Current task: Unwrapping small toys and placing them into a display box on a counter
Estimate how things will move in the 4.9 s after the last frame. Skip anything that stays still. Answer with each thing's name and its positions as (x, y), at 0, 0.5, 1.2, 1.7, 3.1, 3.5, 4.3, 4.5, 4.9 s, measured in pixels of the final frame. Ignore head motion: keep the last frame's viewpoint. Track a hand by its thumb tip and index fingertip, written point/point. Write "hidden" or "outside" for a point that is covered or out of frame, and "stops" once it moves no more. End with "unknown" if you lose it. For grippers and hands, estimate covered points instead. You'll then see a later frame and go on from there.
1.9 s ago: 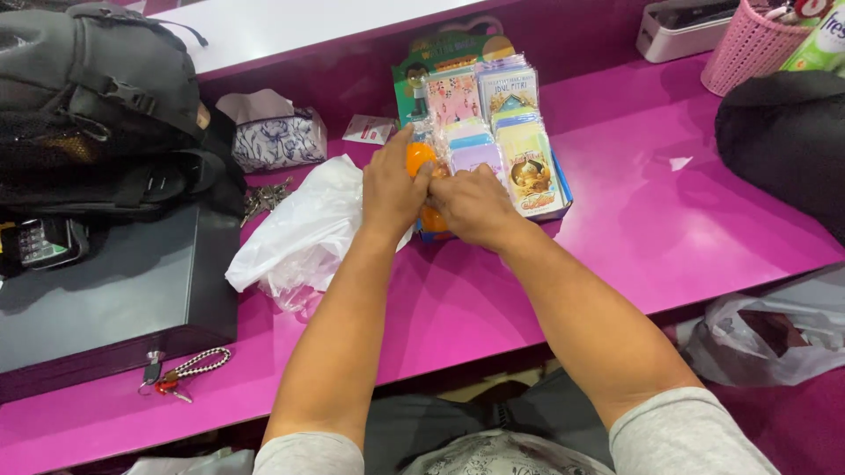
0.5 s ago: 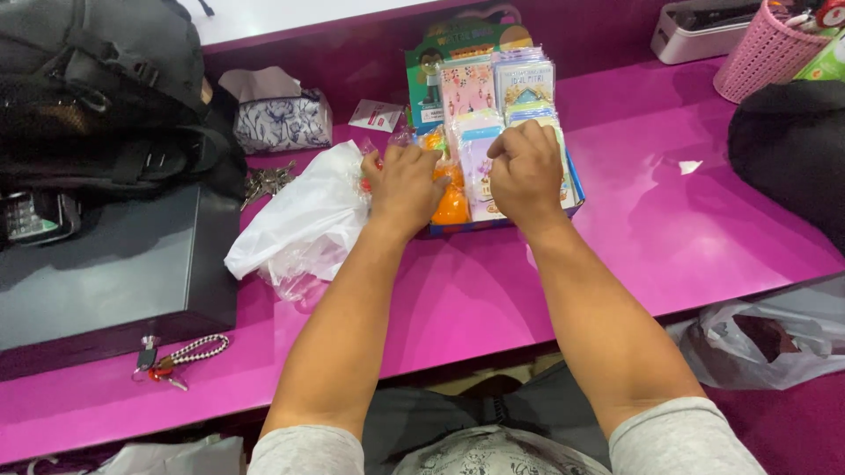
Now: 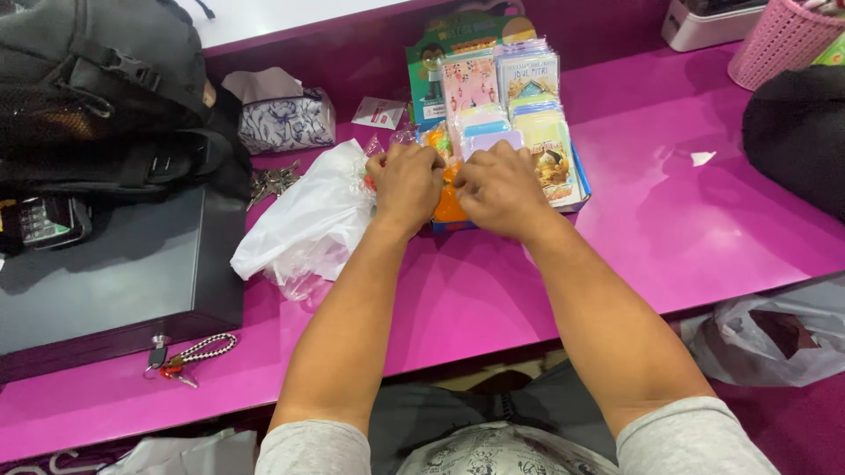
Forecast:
wrapped round orange toy with small green star: (449, 174) (445, 176) (448, 167) (445, 149) (483, 182) (488, 185) (482, 183) (479, 183) (483, 190)
left hand: (438, 173)/(438, 169) (442, 174)/(440, 156) (433, 156)/(431, 151) (416, 140)/(415, 140) (459, 154)/(438, 137) (465, 159)/(462, 165) (449, 151)/(444, 161) (441, 146)/(442, 160) (443, 157)/(442, 152)
right hand: (462, 194)/(463, 188) (453, 204)/(457, 196) (456, 195)/(460, 188) (449, 175)/(472, 135) (490, 135)/(495, 152) (538, 115)/(506, 155) (504, 128)/(494, 152) (501, 125)/(494, 160) (504, 130)/(505, 162)

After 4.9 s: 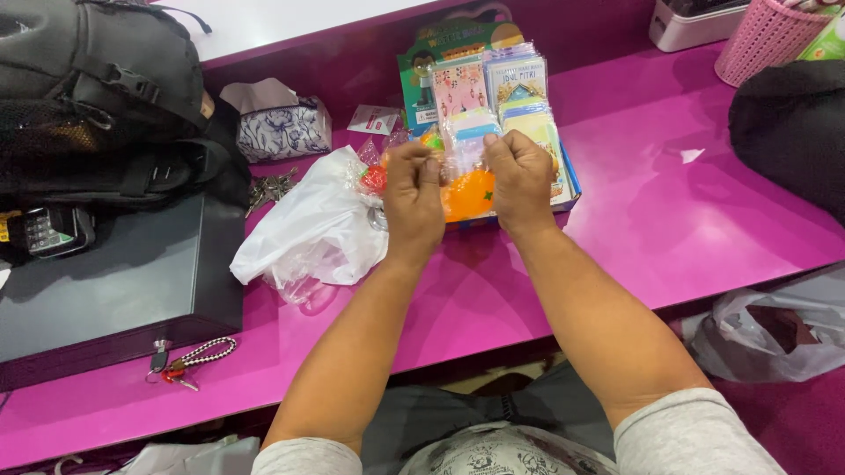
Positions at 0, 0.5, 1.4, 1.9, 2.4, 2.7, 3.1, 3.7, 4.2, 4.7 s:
wrapped round orange toy with small green star: (474, 191) (482, 184) (460, 163) (464, 161) (445, 151) (443, 146) (426, 156) (426, 161) (426, 173) (428, 184)
left hand: (432, 160)/(432, 155) (456, 176)/(458, 151) (436, 161)/(430, 143) (463, 189)/(443, 142) (445, 170)/(420, 134) (418, 151)/(391, 135) (421, 162)/(403, 141) (418, 165)/(407, 144) (406, 160)/(401, 142) (408, 161)/(406, 146)
right hand: (492, 132)/(495, 164) (498, 128)/(502, 120) (453, 185)/(459, 145) (460, 159)/(475, 148) (447, 166)/(462, 123) (448, 156)/(451, 119) (435, 158)/(427, 133) (439, 159)/(436, 153) (443, 149)/(436, 148) (417, 202)/(426, 170)

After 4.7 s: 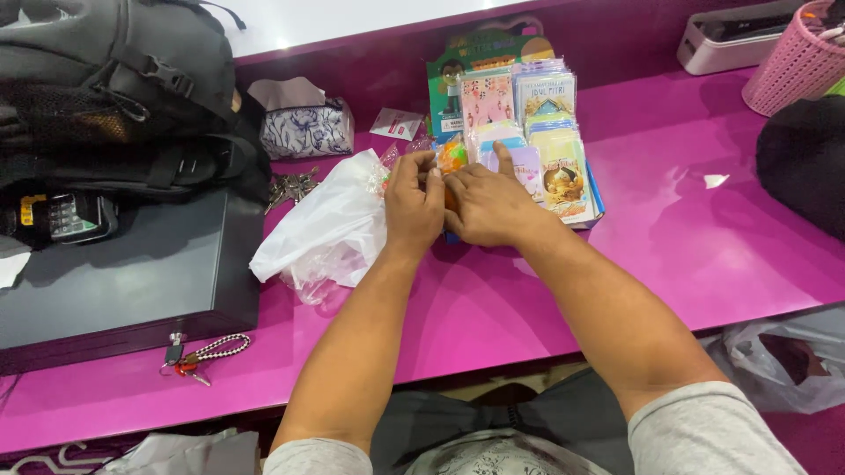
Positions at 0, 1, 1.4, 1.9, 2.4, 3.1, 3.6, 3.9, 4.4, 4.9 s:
wrapped round orange toy with small green star: (452, 193) (475, 179) stops
wrapped orange toy with green leafy top: (452, 154) (452, 154) (452, 154) (457, 150) (451, 122) (499, 139) (501, 153) (519, 142) (523, 137) (511, 146)
left hand: (433, 169)/(432, 154) (410, 183)/(381, 150) (406, 171)/(391, 148) (452, 161)/(446, 152) (436, 123)/(433, 129) (482, 122)/(478, 118) (496, 121)/(490, 124) (491, 115)/(483, 112) (501, 133)/(491, 129) (478, 126)/(474, 105)
right hand: (438, 210)/(448, 178) (485, 160)/(470, 158) (429, 211)/(447, 186) (512, 153)/(505, 145) (503, 154)/(494, 140) (504, 138)/(503, 109) (510, 141)/(497, 113) (515, 128)/(514, 116) (528, 120)/(538, 119) (531, 112)/(531, 126)

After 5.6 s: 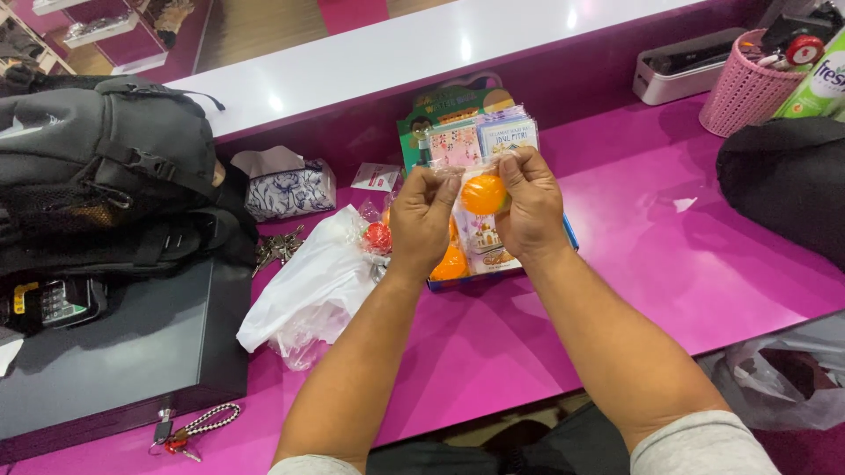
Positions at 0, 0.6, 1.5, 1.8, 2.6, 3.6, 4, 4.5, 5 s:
wrapped orange toy with green leafy top: (485, 194) (483, 203) (491, 203) (479, 198) (461, 180) (414, 207) (419, 209) (425, 211) (431, 213)
left hand: (457, 176)/(454, 180) (442, 181)/(423, 160) (489, 225)/(478, 194) (480, 220)/(469, 194) (451, 204)/(437, 163) (410, 217)/(407, 186) (409, 221)/(407, 192) (406, 219)/(405, 183) (425, 211)/(434, 196)
right hand: (509, 156)/(509, 167) (512, 154)/(507, 167) (517, 150)/(509, 154) (508, 155)/(502, 156) (467, 189)/(483, 177) (426, 203)/(420, 191) (429, 206)/(427, 200) (428, 196)/(428, 199) (478, 185)/(471, 180)

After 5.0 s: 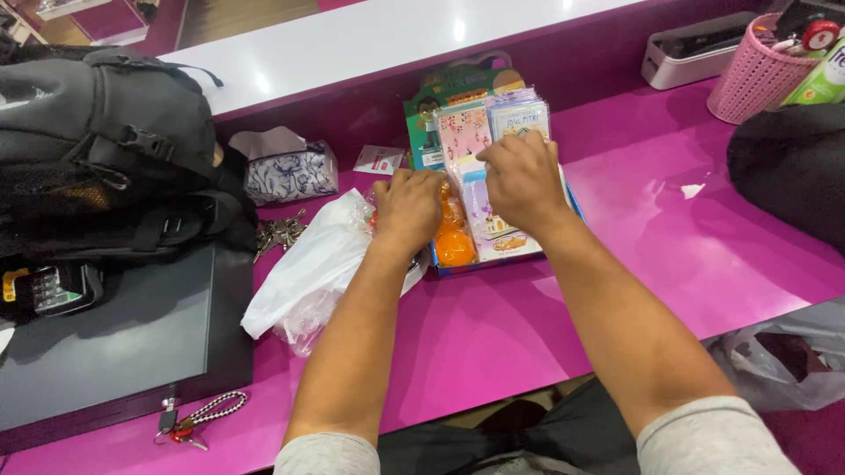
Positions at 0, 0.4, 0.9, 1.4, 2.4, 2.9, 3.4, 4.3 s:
wrapped red strawberry toy: (388, 217) (388, 217) (388, 217) (388, 217) (391, 223) (392, 226) (450, 184) (503, 178)
left hand: (434, 194)/(443, 179) (440, 206)/(442, 186) (453, 216)/(453, 186) (462, 231)/(451, 193) (449, 212)/(445, 171) (385, 212)/(365, 197) (418, 170)/(413, 126) (472, 173)/(467, 162)
right hand: (492, 167)/(484, 163) (486, 181)/(481, 174) (481, 190)/(476, 183) (464, 211)/(464, 198) (466, 209)/(464, 196) (459, 212)/(457, 201) (458, 199)/(470, 148) (489, 174)/(491, 145)

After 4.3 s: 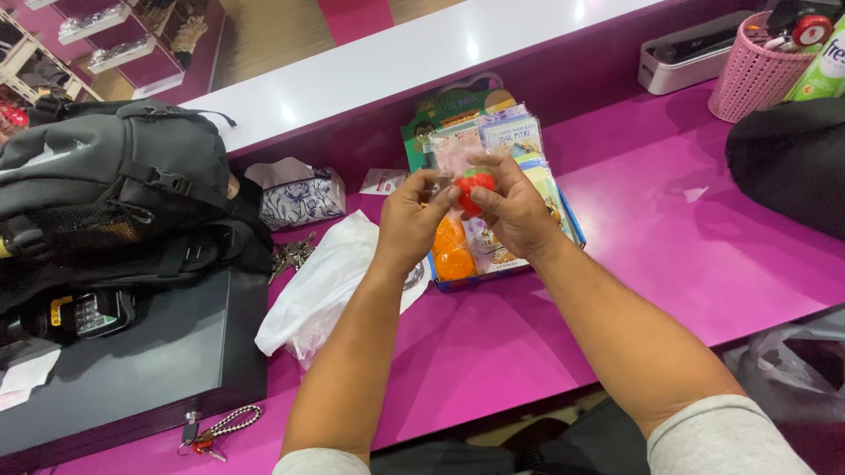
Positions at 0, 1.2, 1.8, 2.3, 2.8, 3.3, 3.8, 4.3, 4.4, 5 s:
wrapped red strawberry toy: (475, 193) (464, 212) (484, 202) (479, 202) (459, 197) (479, 211) (480, 208) (476, 207) stops
left hand: (457, 189)/(453, 179) (447, 193)/(437, 191) (447, 197)/(443, 187) (428, 193)/(426, 192) (444, 183)/(441, 179) (465, 193)/(454, 182) (455, 193)/(450, 183) (448, 196)/(451, 182) (447, 198)/(451, 183) (463, 201)/(456, 180)
right hand: (471, 189)/(473, 161) (494, 164)/(491, 166) (509, 155)/(502, 155) (512, 155)/(505, 156) (517, 160)/(498, 135) (475, 177)/(469, 186) (482, 178)/(477, 173) (484, 184)/(478, 173) (484, 184)/(478, 173) (480, 186)/(474, 178)

